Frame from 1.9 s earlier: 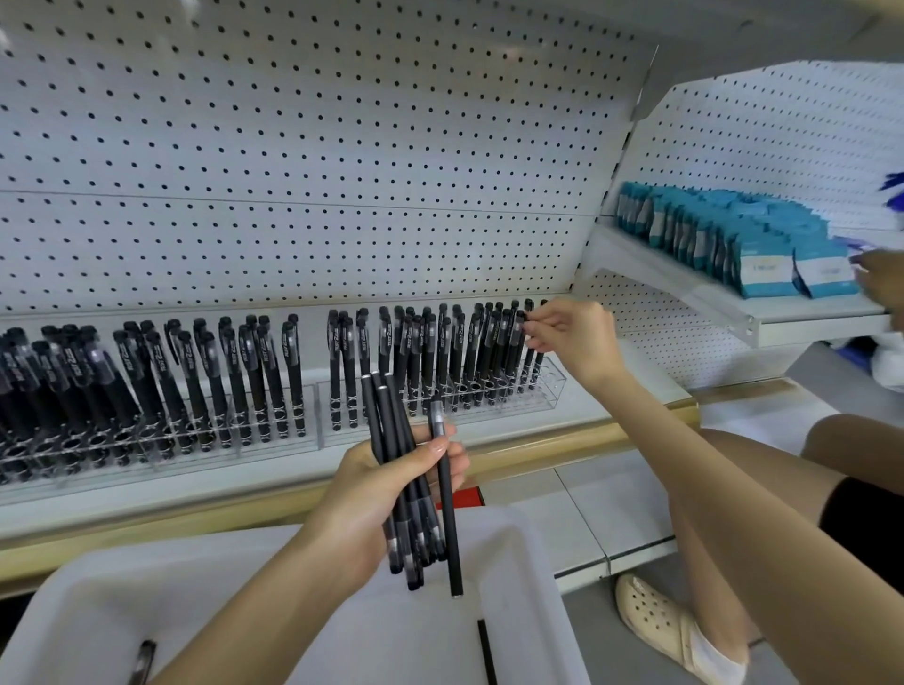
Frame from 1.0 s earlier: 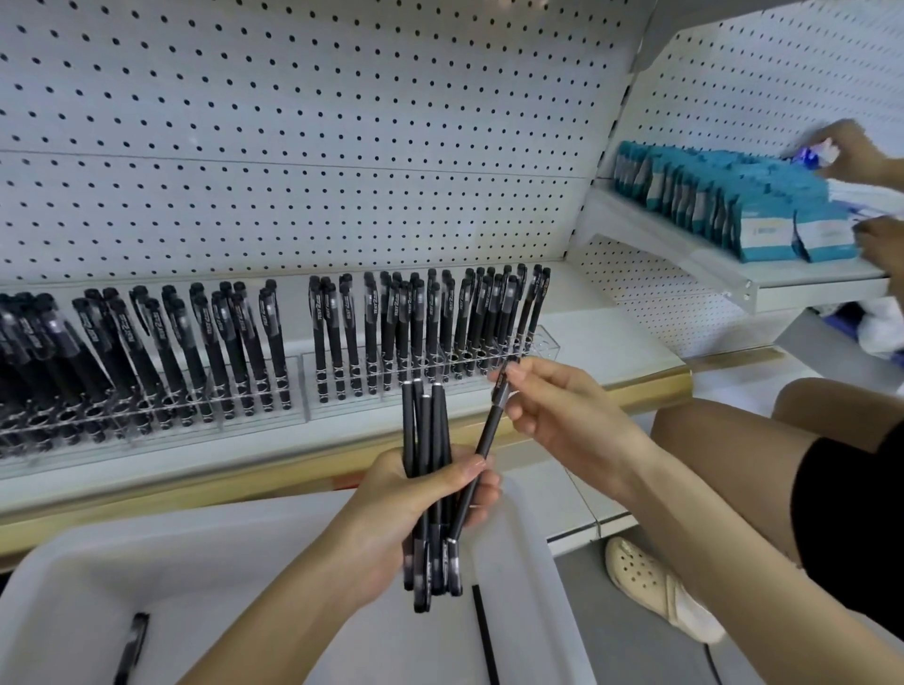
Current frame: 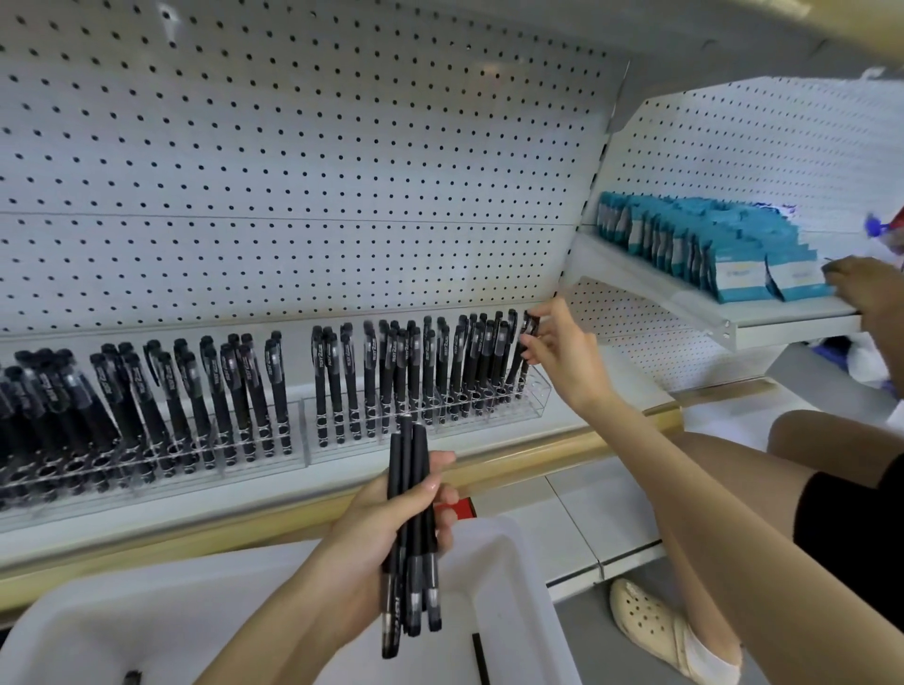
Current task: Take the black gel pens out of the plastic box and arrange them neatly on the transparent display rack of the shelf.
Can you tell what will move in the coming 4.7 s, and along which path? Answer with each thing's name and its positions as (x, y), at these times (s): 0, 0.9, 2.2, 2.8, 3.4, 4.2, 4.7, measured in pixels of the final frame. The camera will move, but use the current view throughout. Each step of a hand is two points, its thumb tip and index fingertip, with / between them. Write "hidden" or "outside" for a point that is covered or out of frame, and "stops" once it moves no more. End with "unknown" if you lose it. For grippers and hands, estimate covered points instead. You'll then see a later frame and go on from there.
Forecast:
bunch of black gel pens: (410, 534) (419, 526) (409, 519) (405, 512) (404, 511) (413, 489) (406, 468)
black gel pen: hidden hidden (592, 359) (548, 335) (529, 352) stops
black gel pen: hidden hidden hidden hidden (423, 502) (433, 478) (444, 442)
left hand: (445, 486)/(462, 465) (442, 482)/(448, 446) (448, 475)/(456, 437) (433, 467)/(444, 443) (424, 464)/(438, 433) (428, 441)/(444, 412) (425, 412)/(439, 401)
right hand: (525, 334)/(532, 314) (527, 372)/(525, 342) (612, 323)/(627, 326) (561, 303)/(579, 294) (536, 327)/(542, 314) (526, 351)/(528, 338) (468, 467)/(464, 483)

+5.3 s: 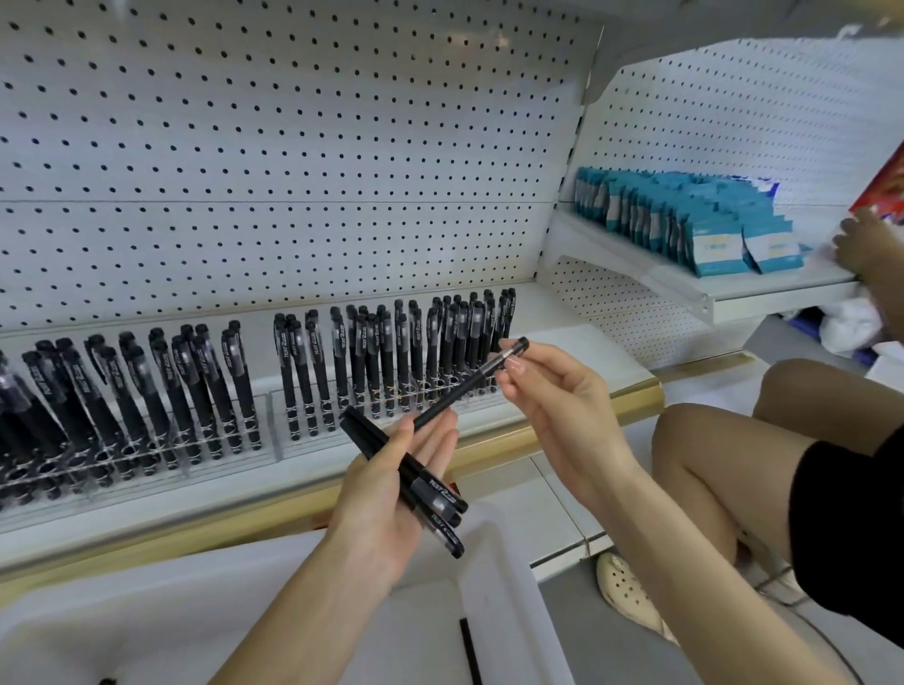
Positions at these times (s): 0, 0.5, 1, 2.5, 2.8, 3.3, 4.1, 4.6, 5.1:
bunch of black gel pens: (405, 477) (376, 487) (359, 483) outside outside outside outside outside outside
black gel pen: (470, 384) (553, 305) (531, 310) (346, 419) hidden hidden hidden hidden hidden
left hand: (417, 420)/(433, 413) (386, 423)/(416, 415) (368, 416)/(397, 409) outside outside outside outside outside outside
right hand: (509, 367)/(503, 348) (573, 271)/(587, 255) (548, 276)/(555, 265) (15, 654)/(15, 668) outside outside outside outside outside

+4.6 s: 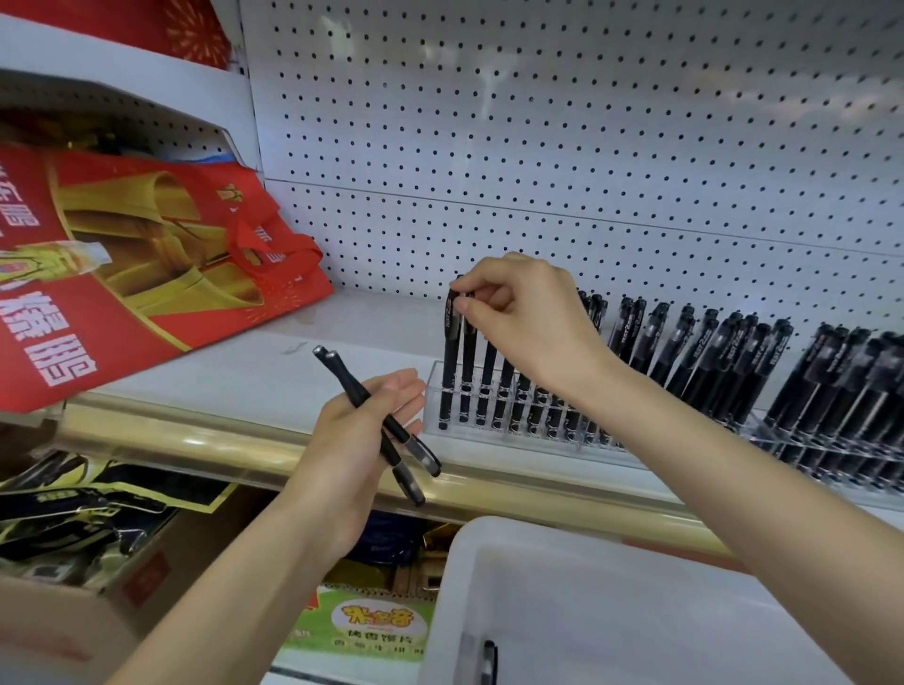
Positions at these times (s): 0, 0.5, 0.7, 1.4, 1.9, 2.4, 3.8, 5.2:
bunch of black gel pens: (380, 421) (374, 396) (386, 402) hidden hidden hidden hidden hidden
black gel pen: hidden hidden hidden (467, 387) (476, 359) (503, 317) (468, 357) (468, 357)
black gel pen: hidden hidden hidden (362, 437) (366, 457) (367, 434) (352, 393) (550, 331)
left hand: (396, 384)/(423, 374) (377, 337)/(417, 316) (381, 341)/(419, 316) (375, 377)/(407, 356) (396, 406)/(426, 382) (390, 388)/(404, 380) (349, 328)/(397, 314) (415, 364)/(435, 374)
right hand: (459, 299)/(449, 290) (446, 381)/(457, 395) (458, 410)/(457, 436) (551, 376)/(543, 370) (530, 303)/(529, 291) (524, 262)/(546, 244) (467, 377)/(471, 394) (568, 290)/(596, 265)

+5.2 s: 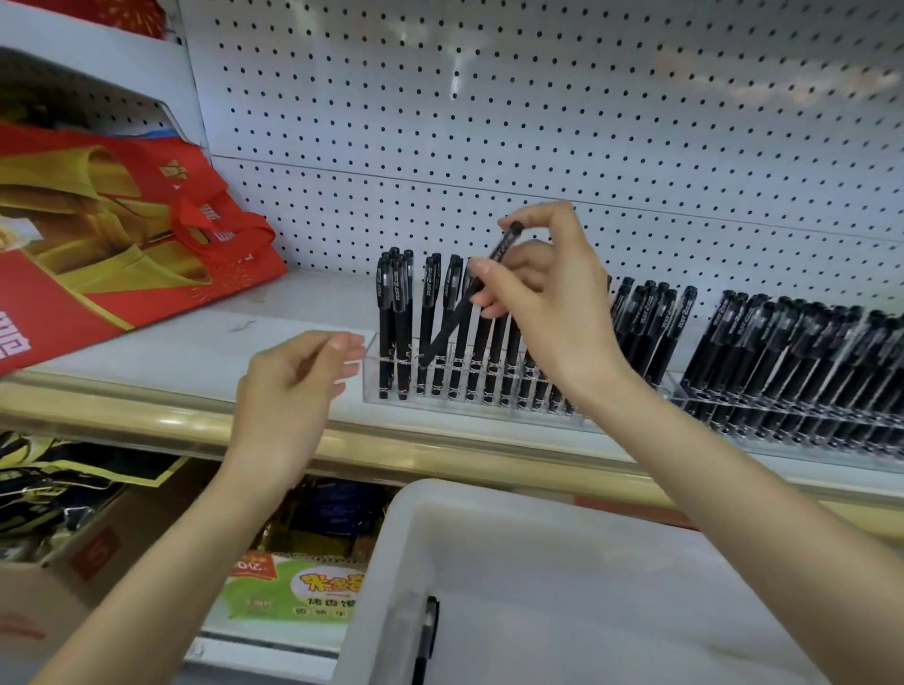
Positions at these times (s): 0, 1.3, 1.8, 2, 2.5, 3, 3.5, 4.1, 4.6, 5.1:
black gel pen: (469, 297) (423, 328) stops
left hand: (340, 330)/(363, 340) (377, 372)/(379, 338) (412, 588)/(395, 478) outside/(348, 582) outside/(343, 650) outside/(349, 634) outside outside outside outside
right hand: (479, 256)/(504, 232) (420, 291)/(431, 259) (474, 406)/(484, 375) outside/(508, 661) outside outside outside/(507, 575) outside outside (492, 610)/(483, 542)

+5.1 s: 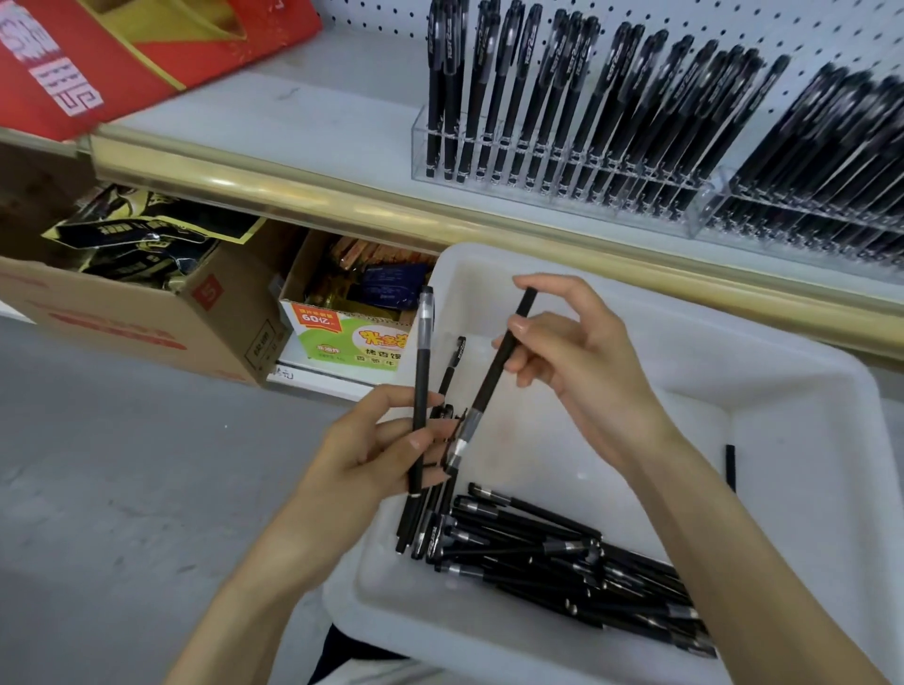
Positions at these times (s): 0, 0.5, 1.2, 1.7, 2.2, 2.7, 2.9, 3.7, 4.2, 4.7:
black gel pen: (420, 393) (401, 385) (368, 391) (402, 392) (429, 382) (335, 354) (354, 370) (365, 365) (418, 351) (442, 350)
black gel pen: (490, 381) (417, 398) (384, 399) (417, 402) hidden hidden hidden hidden hidden hidden
pair of black gel pens: hidden (443, 489) (434, 485) (484, 418) (460, 408) hidden hidden hidden hidden hidden
bunch of black gel pens: hidden hidden hidden hidden (440, 402) (359, 379) (375, 393) (387, 385) (446, 368) (472, 361)
pair of black gel pens: hidden hidden hidden hidden hidden (432, 482) (432, 482) (433, 473) (504, 408) (495, 391)
left hand: (425, 438)/(442, 407) (413, 441)/(430, 412) (395, 442)/(401, 395) (413, 440)/(433, 412) (437, 430)/(466, 404) (360, 396)/(382, 394) (376, 412)/(406, 396) (392, 404)/(420, 383) (450, 384)/(472, 364) (486, 385)/(496, 355)
right hand: (511, 324)/(510, 282) (484, 340)/(480, 323) (428, 454)/(444, 460) (486, 382)/(479, 377) (457, 368)/(449, 358) (470, 430)/(475, 439) (446, 437)/(451, 438) (429, 432)/(427, 425) (506, 354)/(494, 348) (489, 339)/(478, 332)

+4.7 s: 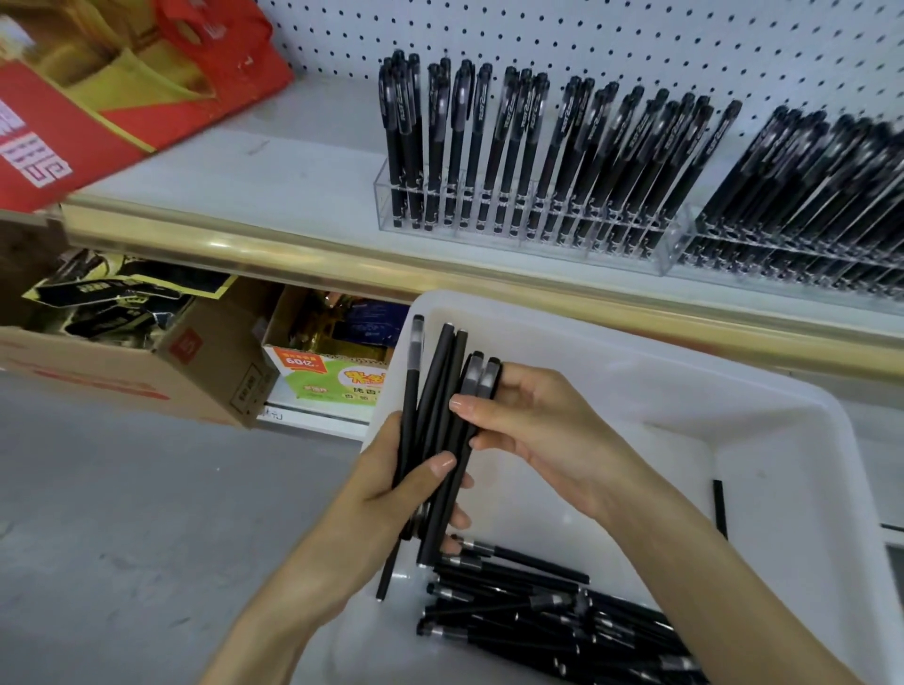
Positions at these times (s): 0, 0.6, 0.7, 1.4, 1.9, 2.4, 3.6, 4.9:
black gel pen: (410, 410) (387, 329) (380, 311) (297, 238) (309, 247) (303, 251) (329, 254) (344, 279)
bunch of black gel pens: (435, 428) (412, 361) (407, 341) (328, 258) (339, 265) (334, 270) (360, 274) (369, 298)
pair of black gel pens: (458, 460) (435, 380) hidden hidden hidden hidden hidden hidden
black gel pen: hidden hidden (439, 358) (480, 87) (466, 90) (449, 139) stops
black gel pen: hidden hidden (424, 350) (353, 265) (364, 272) (358, 280) (386, 283) (499, 101)
left hand: (448, 455)/(460, 419) (427, 380)/(443, 363) (418, 353)/(434, 340) (348, 266)/(367, 265) (360, 270)/(375, 270) (354, 277)/(370, 278) (381, 285)/(398, 282) (389, 306)/(408, 306)
right hand: (451, 404)/(441, 395) (446, 324)/(448, 290) (441, 297)/(441, 250) (488, 35)/outside (477, 39)/outside (445, 105)/(471, 62) (473, 109)/(465, 83) (508, 41)/outside

